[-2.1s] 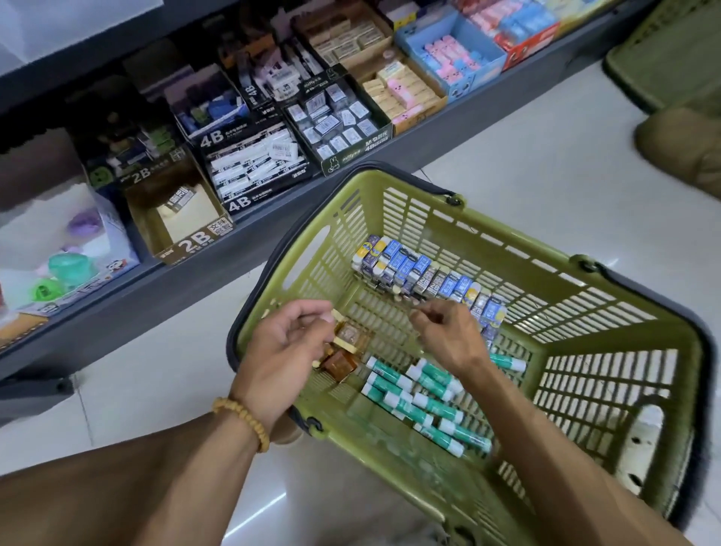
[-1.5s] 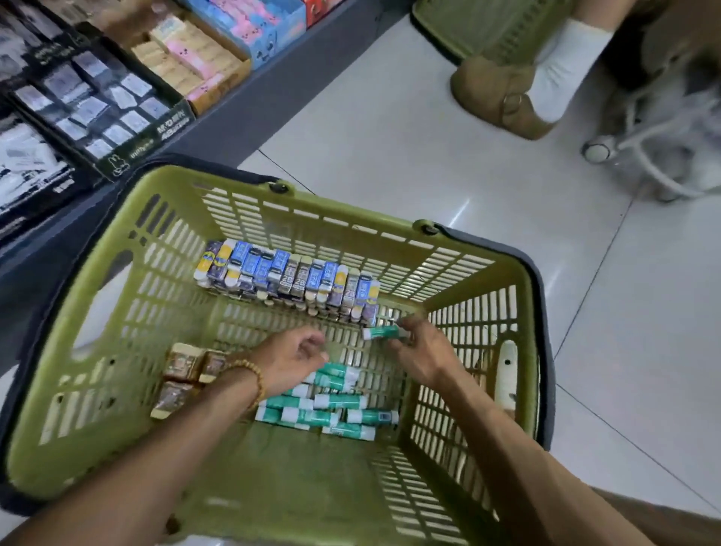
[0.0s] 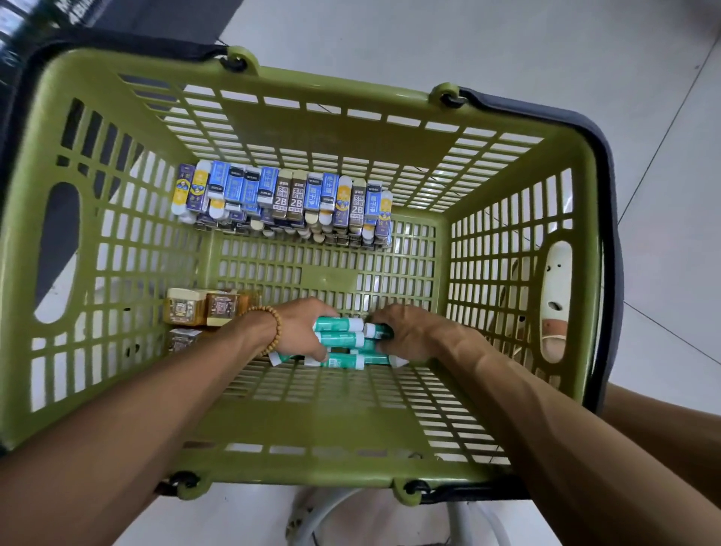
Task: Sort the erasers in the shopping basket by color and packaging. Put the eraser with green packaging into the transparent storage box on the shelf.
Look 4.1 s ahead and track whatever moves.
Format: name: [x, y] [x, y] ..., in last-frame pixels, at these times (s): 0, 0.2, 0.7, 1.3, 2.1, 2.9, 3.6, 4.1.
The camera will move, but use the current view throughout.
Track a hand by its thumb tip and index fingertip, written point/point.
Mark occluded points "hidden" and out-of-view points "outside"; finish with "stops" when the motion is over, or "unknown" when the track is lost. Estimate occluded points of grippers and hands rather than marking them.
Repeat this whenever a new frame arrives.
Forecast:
bunch of green and white erasers: [380, 331] [380, 332] [345, 316] [289, 328] [321, 302] hidden hidden hidden
pair of green and white erasers: [339, 331] [338, 318] [274, 265] [187, 272] [169, 244] outside hidden hidden
pair of green and white erasers: [282, 357] [283, 351] [254, 335] [199, 359] [198, 331] [49, 540] hidden hidden
left hand: [327, 359]/[338, 336] [324, 346]/[338, 311] [292, 316]/[289, 275] [229, 326]/[209, 271] [207, 284]/[188, 246] outside unknown
right hand: [373, 344]/[364, 335] [377, 345]/[370, 335] [352, 332]/[353, 325] [299, 338]/[309, 318] [323, 324]/[333, 316] [157, 386]/[156, 361] unknown

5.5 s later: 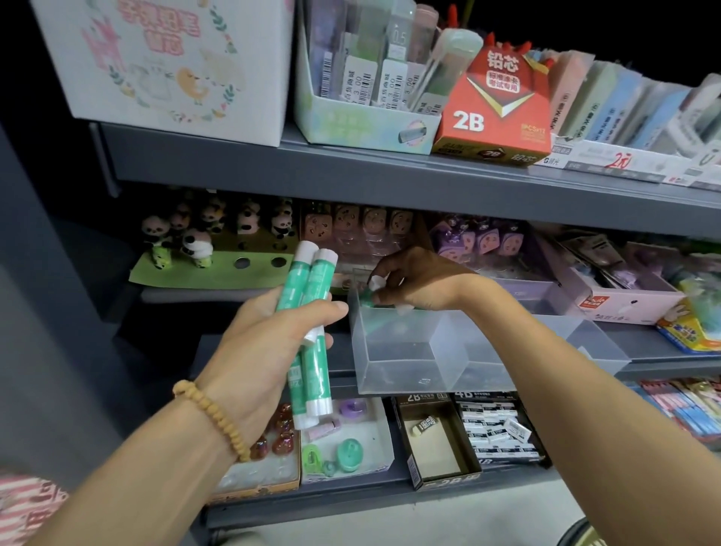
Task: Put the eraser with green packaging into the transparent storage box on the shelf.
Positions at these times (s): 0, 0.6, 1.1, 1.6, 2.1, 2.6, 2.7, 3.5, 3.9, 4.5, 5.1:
bunch of green and white erasers: [381, 293] [389, 321] stops
pair of green and white erasers: [306, 281] [332, 292] [350, 299] [405, 288] [387, 300] [387, 300] [387, 300] [387, 300] [387, 300] [387, 300] hidden
pair of green and white erasers: [310, 383] [320, 387] [325, 393] [331, 386] [331, 346] [392, 320] [406, 314] [391, 284] [384, 286] stops
left hand: [345, 300]/[339, 288] [369, 311]/[359, 301] [388, 327]/[374, 319] [389, 357]/[383, 339] [327, 285]/[332, 293] [381, 271]/[388, 275] [395, 277]/[406, 278] [306, 358]/[322, 355] [318, 400]/[335, 397] outside outside
right hand: [367, 297]/[368, 289] [421, 301]/[417, 293] [414, 269]/[406, 275] [416, 269]/[418, 267] [408, 266]/[407, 276] [406, 351]/[406, 327] [425, 331]/[427, 315] [409, 275]/[413, 268] [426, 261]/[438, 275] outside outside

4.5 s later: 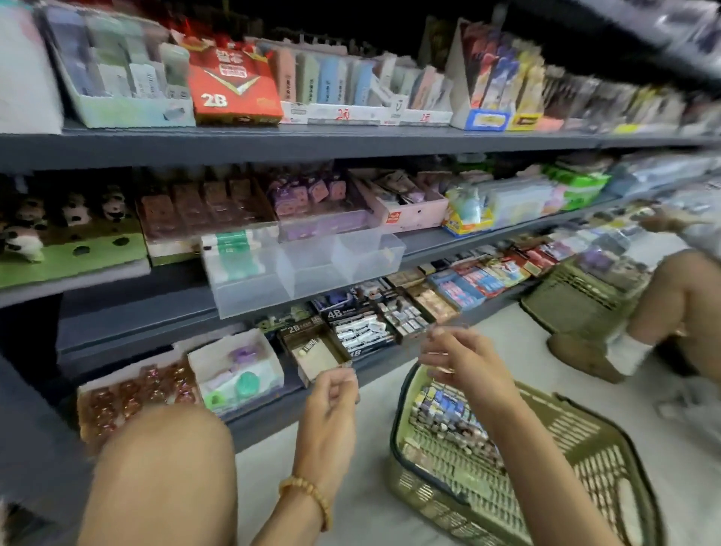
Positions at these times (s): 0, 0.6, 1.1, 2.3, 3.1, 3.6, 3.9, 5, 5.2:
green and white eraser: hidden [574, 518] [535, 493] outside [513, 410] [438, 301] [360, 236] [310, 225] [311, 226]
green and white eraser: hidden [471, 501] [471, 501] outside [479, 406] [415, 291] [337, 224] hidden hidden
green and white eraser: hidden hidden outside outside [506, 423] [392, 320] [282, 244] [249, 229] [250, 234]
left hand: [350, 376]/[361, 374] [493, 452]/[499, 456] [484, 445]/[482, 446] [481, 445]/[471, 446] [479, 409]/[484, 402] [366, 322]/[361, 313] [265, 251]/[265, 239] [240, 234]/[242, 227] [242, 238]/[242, 232]
right hand: [432, 332]/[423, 339] [592, 487]/[580, 490] [537, 497]/[541, 498] outside [481, 424]/[501, 429] [411, 293]/[407, 305] [336, 236]/[344, 236] [286, 194]/[293, 210] [295, 194]/[300, 205]

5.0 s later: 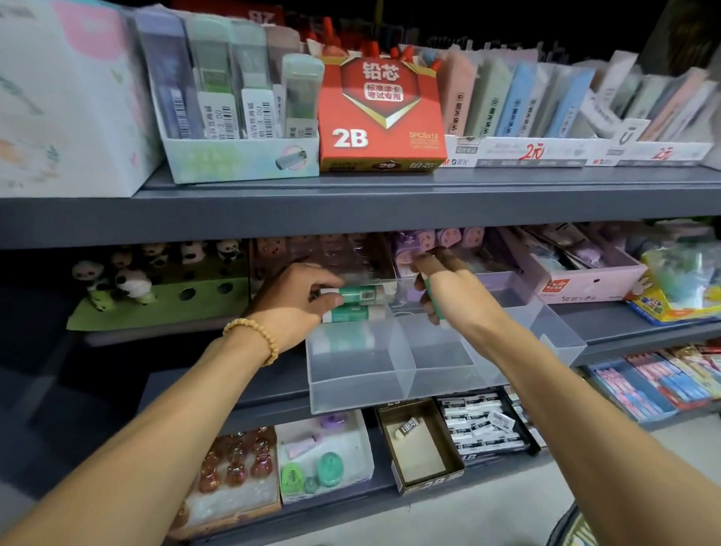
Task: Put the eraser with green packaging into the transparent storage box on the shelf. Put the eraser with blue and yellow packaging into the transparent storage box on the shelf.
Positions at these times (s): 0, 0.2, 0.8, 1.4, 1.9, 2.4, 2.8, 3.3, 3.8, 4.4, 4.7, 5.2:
green and white eraser: [434, 298] [436, 300] [354, 290] [330, 293] stops
green and white eraser: [351, 294] [351, 297] [340, 304] stops
left hand: [340, 294]/[343, 283] [341, 298]/[343, 288] [315, 294]/[322, 295] [378, 341]/[395, 342] outside outside outside outside outside outside outside outside
right hand: [407, 252]/[412, 274] [419, 251]/[423, 267] [371, 291]/[375, 281] [471, 329]/[463, 327] outside outside outside outside outside outside outside outside

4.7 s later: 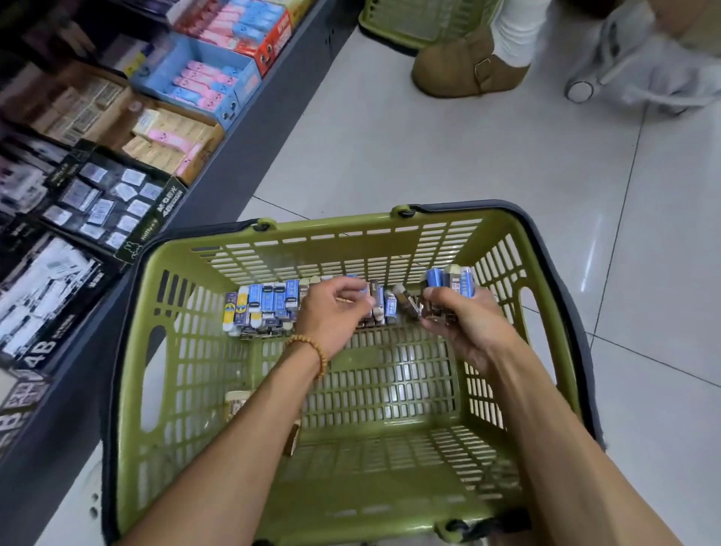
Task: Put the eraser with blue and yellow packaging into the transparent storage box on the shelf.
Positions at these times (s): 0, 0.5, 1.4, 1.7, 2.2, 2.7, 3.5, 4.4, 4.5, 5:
bunch of blue and yellow erasers: [448, 287] [457, 296] [417, 289] [359, 290] outside hidden hidden outside outside hidden
brown-sleeved 2B eraser: hidden hidden [340, 284] [296, 303] outside hidden hidden outside outside outside
blue-sleeved eraser: hidden hidden [328, 278] [277, 310] hidden hidden hidden outside hidden hidden
left hand: [374, 298]/[370, 284] [352, 322]/[358, 285] [319, 293]/[323, 276] [286, 337]/[282, 310] outside unknown
right hand: [422, 294]/[425, 287] [429, 300]/[434, 294] [388, 297]/[394, 287] [327, 302]/[331, 285] outside unknown

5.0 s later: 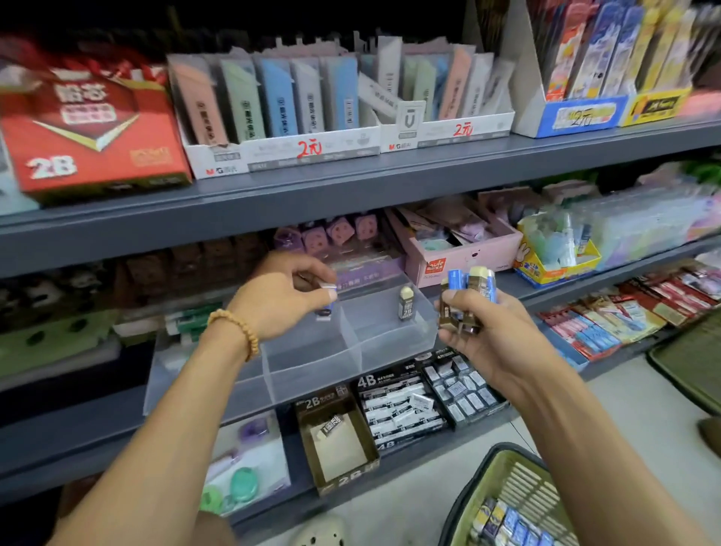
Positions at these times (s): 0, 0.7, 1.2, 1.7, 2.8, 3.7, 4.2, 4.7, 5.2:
bunch of blue and yellow erasers: [470, 293] [434, 297] [425, 297] [428, 304] [493, 297] [496, 306] [477, 300] [460, 296] [452, 300]
blue-sleeved eraser: [326, 302] [328, 319] [323, 328] [331, 327] stops
brown-sleeved 2B eraser: hidden hidden hidden hidden [396, 281] [409, 299] stops
blue-sleeved eraser: hidden hidden hidden hidden [476, 286] [479, 296] [454, 298] [370, 294] [331, 318]
left hand: [333, 296]/[334, 285] [339, 327]/[335, 308] [327, 337]/[332, 302] [339, 341]/[331, 305] [392, 270]/[400, 262] [418, 314]/[412, 296] [452, 284]/[457, 284] [363, 289]/[374, 281] [331, 319]/[334, 306]
right hand: [437, 295]/[442, 289] [404, 301]/[407, 296] [393, 302]/[394, 296] [397, 305]/[398, 298] [456, 298]/[472, 294] [462, 307]/[477, 303] [439, 314]/[454, 302] [415, 309]/[436, 296] [409, 312]/[426, 299]

